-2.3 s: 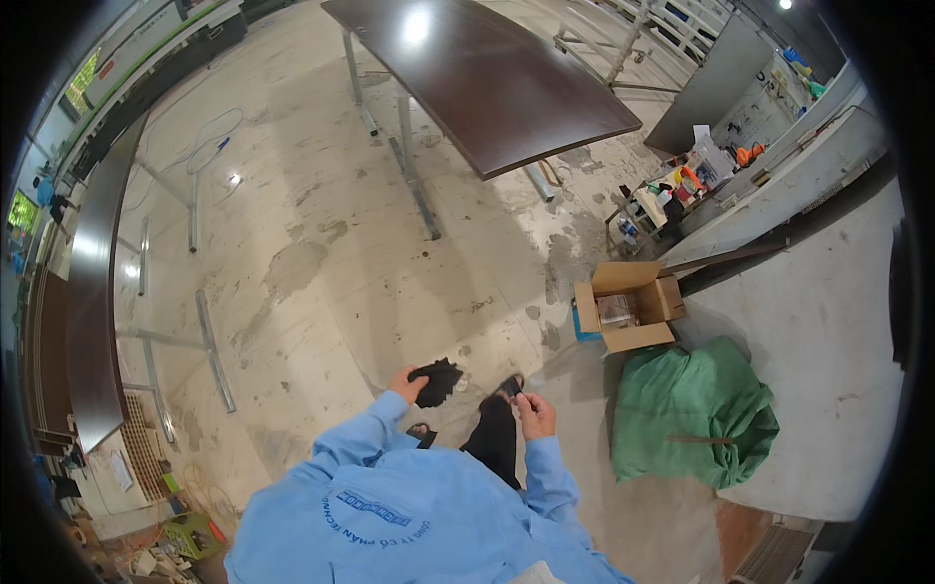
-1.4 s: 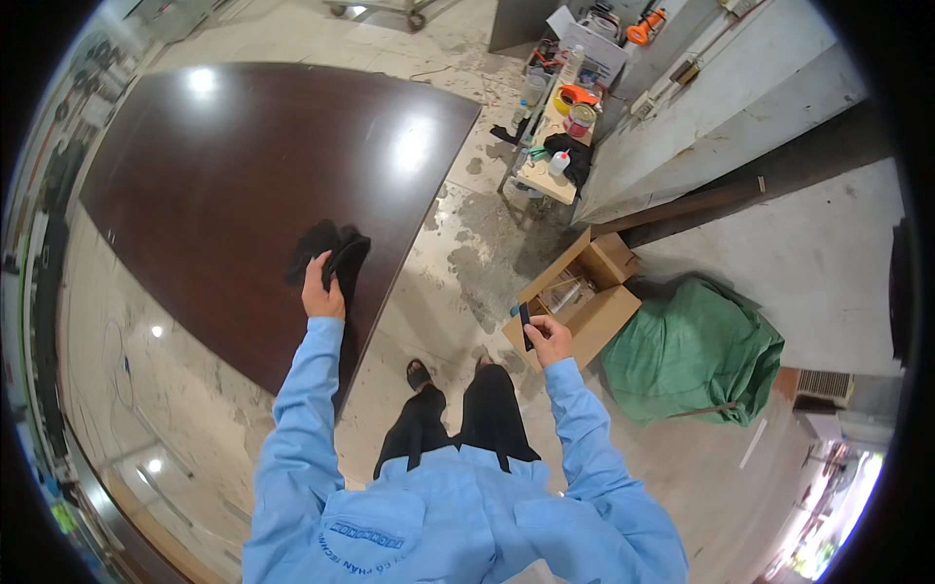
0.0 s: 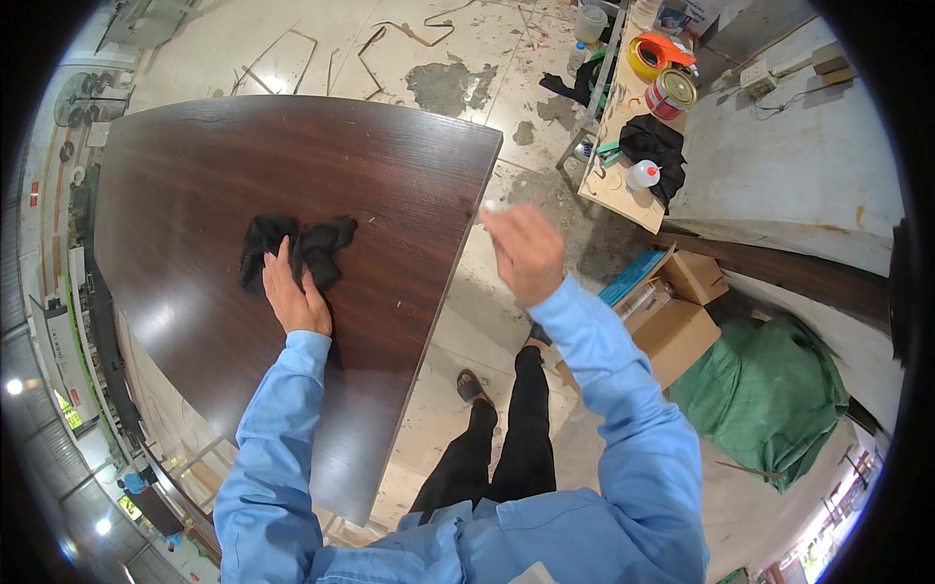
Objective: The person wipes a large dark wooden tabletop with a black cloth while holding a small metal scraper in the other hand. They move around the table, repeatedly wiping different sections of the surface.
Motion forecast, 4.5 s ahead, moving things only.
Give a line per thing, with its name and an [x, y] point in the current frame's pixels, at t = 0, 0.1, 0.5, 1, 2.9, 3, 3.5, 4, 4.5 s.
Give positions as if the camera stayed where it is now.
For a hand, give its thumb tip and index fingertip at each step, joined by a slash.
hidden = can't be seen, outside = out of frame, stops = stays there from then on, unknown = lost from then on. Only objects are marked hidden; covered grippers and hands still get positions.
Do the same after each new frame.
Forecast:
small flat metal scraper: [476, 216] [467, 230] [452, 270] [419, 304] hidden hidden [419, 341] hidden hidden
right hand: [492, 227]/[483, 215] [491, 235]/[480, 229] [472, 275]/[462, 268] [453, 305]/[442, 296] [405, 430]/[395, 422] [420, 399]/[412, 389] [442, 380]/[427, 363] [426, 404]/[415, 396] [433, 368]/[428, 363]

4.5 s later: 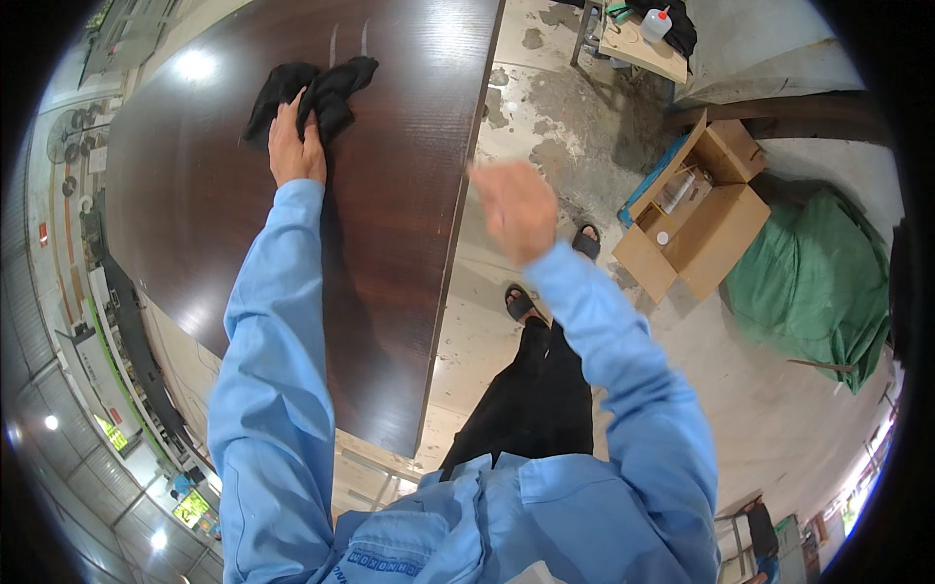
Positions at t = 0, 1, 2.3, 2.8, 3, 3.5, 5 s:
black cloth: [308, 95] [306, 114] [313, 125] [298, 45] [291, 47] [309, 46] [314, 50]
left hand: [310, 111]/[304, 87] [305, 139]/[299, 111] [319, 145]/[304, 107] [321, 52]/[293, 38] [312, 53]/[287, 40] [302, 58]/[279, 50] [297, 60]/[275, 53]
right hand: [484, 193]/[477, 181] [500, 66]/[501, 63] outside outside outside outside outside

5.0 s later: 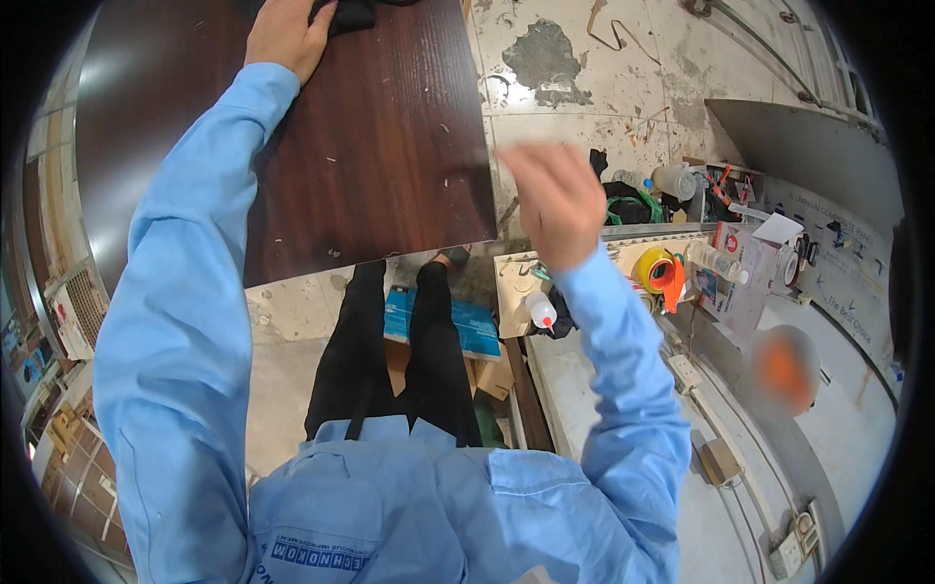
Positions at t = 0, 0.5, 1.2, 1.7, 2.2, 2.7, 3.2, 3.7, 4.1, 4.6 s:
small flat metal scraper: hidden [481, 164] [483, 259] [481, 215] [479, 172] [473, 203] [455, 255] [554, 233] stops
right hand: [515, 190]/[505, 164] [521, 206]/[508, 172] [518, 251]/[500, 225] [533, 208]/[517, 176] [521, 214]/[506, 190] [515, 227]/[501, 210] [471, 255]/[475, 250] [525, 249]/[528, 248] [521, 253]/[528, 255] [452, 263]/[454, 264]

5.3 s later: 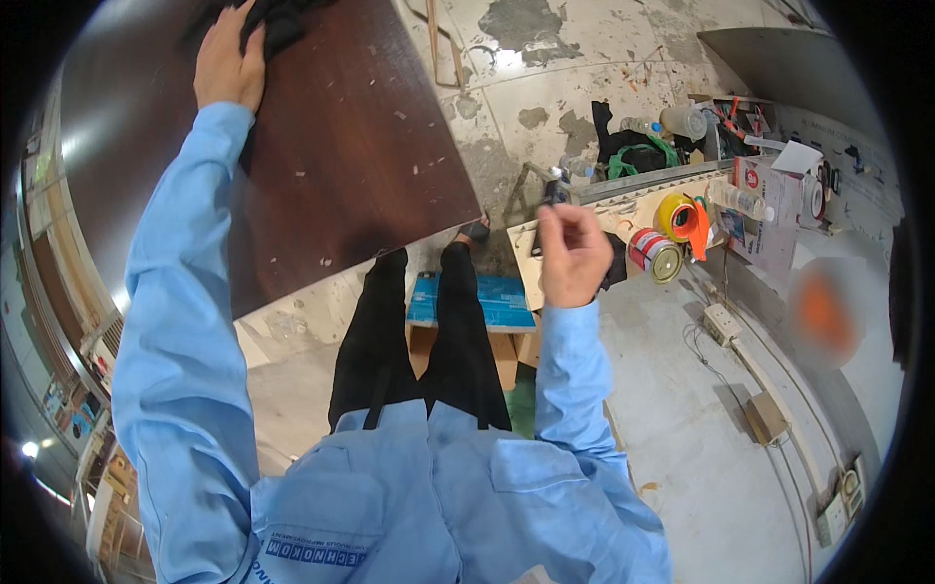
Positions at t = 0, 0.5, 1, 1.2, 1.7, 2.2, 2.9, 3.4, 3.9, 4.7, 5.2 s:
black cloth: [273, 19] [259, 8] [256, 9] [254, 10] [255, 8] [251, 2] stops
small flat metal scraper: [552, 200] [476, 205] [482, 209] [471, 211] [493, 206] [462, 206] [434, 210] [487, 185] [460, 208] [460, 199] [516, 193]
left hand: [255, 28]/outside [246, 27]/outside [244, 30]/outside [242, 31]/outside [240, 31]/outside [236, 31]/outside [238, 25]/outside [242, 23]/outside unknown
right hand: [533, 209]/[537, 211] [482, 224]/[487, 215] [483, 223]/[485, 213] [474, 226]/[477, 217] [478, 221]/[486, 212] [458, 220]/[465, 214] [460, 212]/[468, 206] [477, 206]/[485, 198] [475, 216]/[486, 209] [471, 216]/[481, 211] [496, 205]/[503, 202]

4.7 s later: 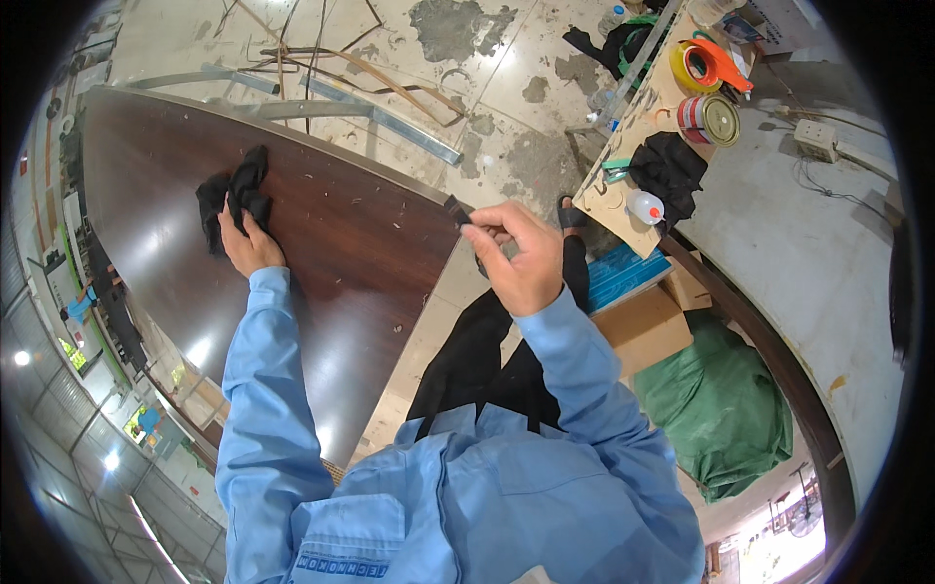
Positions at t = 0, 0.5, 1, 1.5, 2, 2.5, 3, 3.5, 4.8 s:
black cloth: [235, 194] [236, 195] [247, 185] [530, 298] [456, 224] [359, 210] [377, 233] [357, 220] [311, 214]
small flat metal scraper: [460, 218] [501, 177] [512, 211] [582, 212] [582, 239] [562, 220] [571, 235] [495, 204] [484, 206]
left hand: [243, 211]/[227, 194] [245, 210]/[229, 194] [273, 211]/[254, 186] [504, 336]/[540, 321] [463, 228]/[449, 203] [342, 216]/[333, 167] [459, 228]/[440, 204] [403, 186]/[398, 179] [356, 187]/[350, 163]
right hand: [480, 223]/[485, 213] [494, 200]/[498, 192] [514, 216]/[517, 211] [580, 213]/[583, 211] [580, 243]/[584, 241] [563, 220]/[565, 215] [572, 235]/[574, 206] [503, 217]/[502, 206] [485, 215]/[489, 206]

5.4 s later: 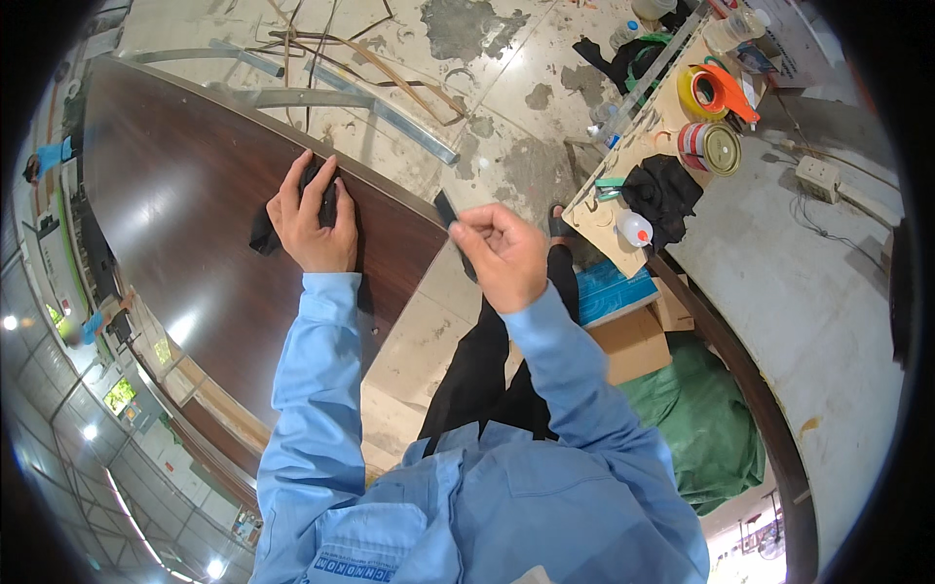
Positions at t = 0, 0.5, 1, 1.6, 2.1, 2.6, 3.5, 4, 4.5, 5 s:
black cloth: [298, 201] [296, 202] [297, 204] [297, 204] [345, 230] [302, 211] [288, 252] [233, 372] [373, 264] [251, 398]
small flat metal scraper: [447, 215] [453, 206] [462, 204] [457, 212] [506, 215] [455, 243] [512, 272] [500, 340] [490, 386] hidden
left hand: [336, 184]/[332, 158] [337, 183]/[333, 157] [335, 184]/[332, 157] [337, 183]/[332, 155] [420, 201]/[417, 196] [356, 176]/[349, 158] [343, 233]/[330, 212] [256, 345]/[245, 336] [419, 325]/[425, 305] [287, 390]/[273, 379]
right hand: [458, 226]/[462, 220] [459, 216]/[461, 214] [462, 213]/[468, 210] [455, 212]/[462, 207] [501, 216]/[506, 204] [495, 240]/[463, 235] [509, 283]/[511, 271] [436, 327]/[417, 324] [479, 385]/[489, 378] [380, 388]/[366, 386]

